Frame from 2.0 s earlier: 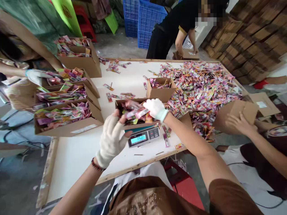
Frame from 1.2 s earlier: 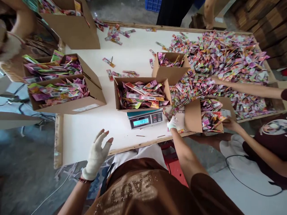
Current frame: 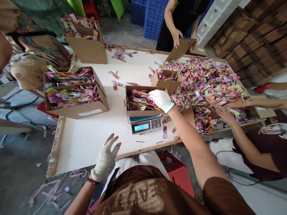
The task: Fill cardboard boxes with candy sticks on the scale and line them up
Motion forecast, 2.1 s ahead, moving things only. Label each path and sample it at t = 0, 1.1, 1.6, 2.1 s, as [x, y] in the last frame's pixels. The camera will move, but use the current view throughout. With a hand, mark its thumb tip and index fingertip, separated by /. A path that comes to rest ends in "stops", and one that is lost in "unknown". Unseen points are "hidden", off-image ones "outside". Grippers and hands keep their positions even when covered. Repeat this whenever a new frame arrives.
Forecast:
cardboard box of candy sticks: [144, 101] hidden hidden [79, 120]
cardboard box of candy sticks: [197, 120] [198, 121] [198, 119] [176, 98]
right hand: [150, 96]/[148, 95] [188, 116]/[187, 112] [188, 117]/[192, 121] [182, 113]/[187, 116]

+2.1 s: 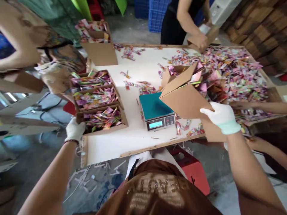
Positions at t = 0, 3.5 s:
cardboard box of candy sticks: [101, 119] [136, 72]
cardboard box of candy sticks: [191, 94] [103, 104]
left hand: [86, 122]/[83, 123] [118, 102]/[118, 102]

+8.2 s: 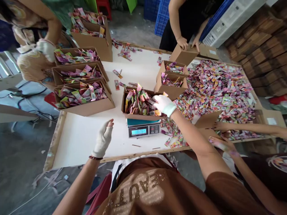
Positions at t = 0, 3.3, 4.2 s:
cardboard box of candy sticks: [143, 104] [80, 96] [87, 99]
cardboard box of candy sticks: [207, 124] [150, 102] [150, 102]
left hand: [111, 123]/[113, 121] [100, 111]/[94, 101] [126, 138]/[124, 134]
right hand: [155, 103]/[153, 101] [170, 108]/[170, 99] [156, 101]/[153, 101]

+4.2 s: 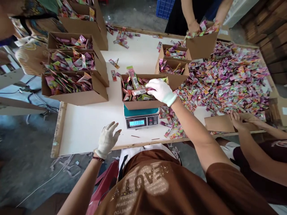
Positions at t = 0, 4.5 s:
right hand: [149, 89]/[146, 90] [198, 90]/[199, 90]

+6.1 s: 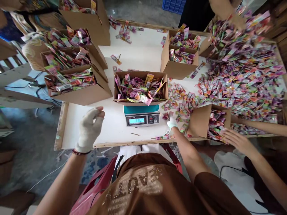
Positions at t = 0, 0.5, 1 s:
left hand: [104, 114]/[104, 109] [128, 79]/[132, 85] [135, 70]/[133, 74]

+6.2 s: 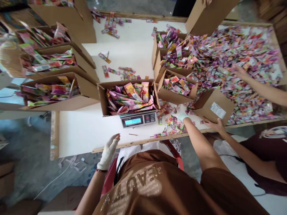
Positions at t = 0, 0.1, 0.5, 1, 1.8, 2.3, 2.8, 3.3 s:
few wrapped candy sticks: hidden [174, 108] [136, 85] [128, 103] hidden hidden hidden hidden
pink wrapped candy stick: hidden hidden hidden hidden hidden hidden [134, 104] [137, 97]
left hand: [118, 138]/[119, 135] [120, 136]/[121, 133] [124, 137]/[125, 133] [108, 150]/[111, 146] [118, 148]/[119, 143] [81, 130]/[85, 124] [127, 107]/[127, 110] [133, 117]/[131, 113]

